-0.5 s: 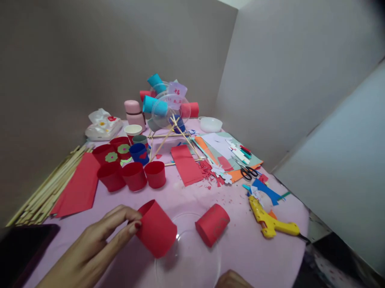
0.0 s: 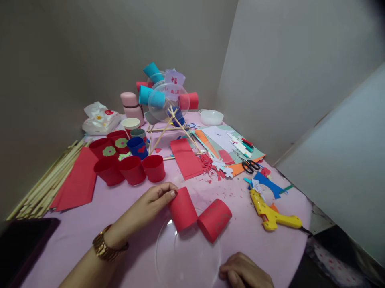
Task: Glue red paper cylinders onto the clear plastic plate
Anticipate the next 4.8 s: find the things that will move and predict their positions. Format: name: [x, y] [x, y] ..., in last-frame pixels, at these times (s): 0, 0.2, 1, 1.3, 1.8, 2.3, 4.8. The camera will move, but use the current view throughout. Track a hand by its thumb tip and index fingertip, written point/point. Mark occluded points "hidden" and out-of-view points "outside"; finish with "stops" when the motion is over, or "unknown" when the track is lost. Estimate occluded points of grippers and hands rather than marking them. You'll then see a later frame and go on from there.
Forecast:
red paper cylinder: [182, 209] [182, 208] [182, 220] [185, 218] [187, 220] [186, 221] [182, 224]
clear plastic plate: [193, 253] [196, 254] [206, 259] [209, 257] stops
red paper cylinder with markings: [214, 216] [214, 215] [216, 210] stops
left hand: [179, 191]/[177, 202] [179, 190]/[178, 200] [173, 202]/[172, 211] [175, 204]/[175, 211] [177, 207]/[178, 210] [177, 205]/[177, 209] [175, 208]/[174, 214]

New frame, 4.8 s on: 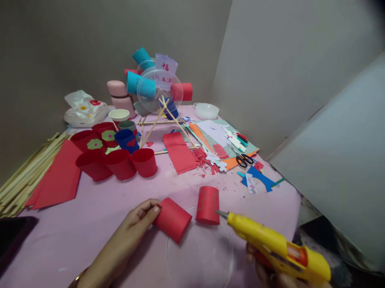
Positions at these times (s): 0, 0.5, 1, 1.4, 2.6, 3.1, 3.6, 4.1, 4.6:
red paper cylinder: [173, 220] [175, 221] [176, 220] [177, 220] [177, 219] [177, 220] [170, 211] [166, 208] [167, 209]
yellow hot glue gun: hidden hidden [236, 262] [233, 263] [235, 261] [231, 259] [227, 256] [223, 253] [223, 253]
left hand: [164, 204]/[164, 210] [167, 204]/[168, 213] [168, 204]/[168, 212] [169, 204]/[169, 212] [169, 205]/[169, 212] [168, 205]/[169, 213] [158, 198]/[159, 199] [153, 197]/[155, 200] [153, 197]/[156, 200]

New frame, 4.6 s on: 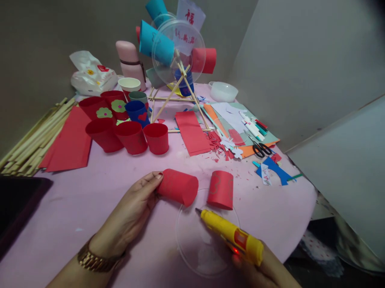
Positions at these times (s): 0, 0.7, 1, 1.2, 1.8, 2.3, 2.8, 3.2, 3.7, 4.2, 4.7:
right hand: [230, 255]/[218, 249] [231, 256]/[219, 252] [230, 254]/[220, 252] [231, 256]/[220, 252] [232, 257]/[221, 252] [231, 259]/[220, 255] [233, 261]/[222, 255] [232, 257]/[222, 251] [231, 259]/[220, 251] [228, 254]/[217, 250] [231, 253]/[217, 230]

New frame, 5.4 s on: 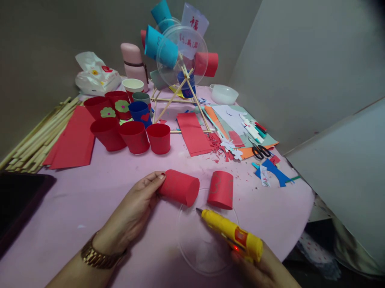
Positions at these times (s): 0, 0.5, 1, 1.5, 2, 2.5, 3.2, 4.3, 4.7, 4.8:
red paper cylinder: [179, 188] [180, 190] [182, 193] [185, 191] [187, 195] stops
yellow hot glue gun: [234, 234] [248, 239] [264, 224] [266, 199] [272, 202] stops
left hand: [168, 175]/[170, 177] [167, 176]/[170, 178] [174, 181]/[169, 178] [177, 177]/[170, 175] [178, 180]/[177, 179] [180, 181]/[179, 179] [180, 182]/[181, 181] stops
right hand: [231, 251]/[218, 240] [239, 261]/[228, 245] [258, 228]/[257, 212] [269, 210]/[270, 193] [237, 251]/[229, 233] [229, 246]/[220, 231] [227, 245]/[218, 231] stops

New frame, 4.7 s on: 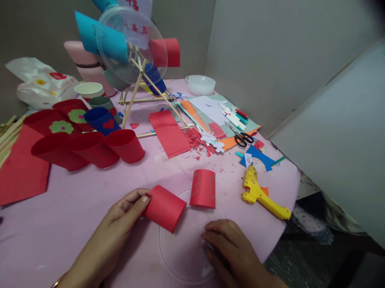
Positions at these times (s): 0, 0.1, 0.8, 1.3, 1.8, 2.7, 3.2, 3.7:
right hand: [212, 251]/[200, 238] [211, 250]/[199, 237] [215, 244]/[215, 210] [214, 246]/[214, 210] [216, 244]/[219, 210] stops

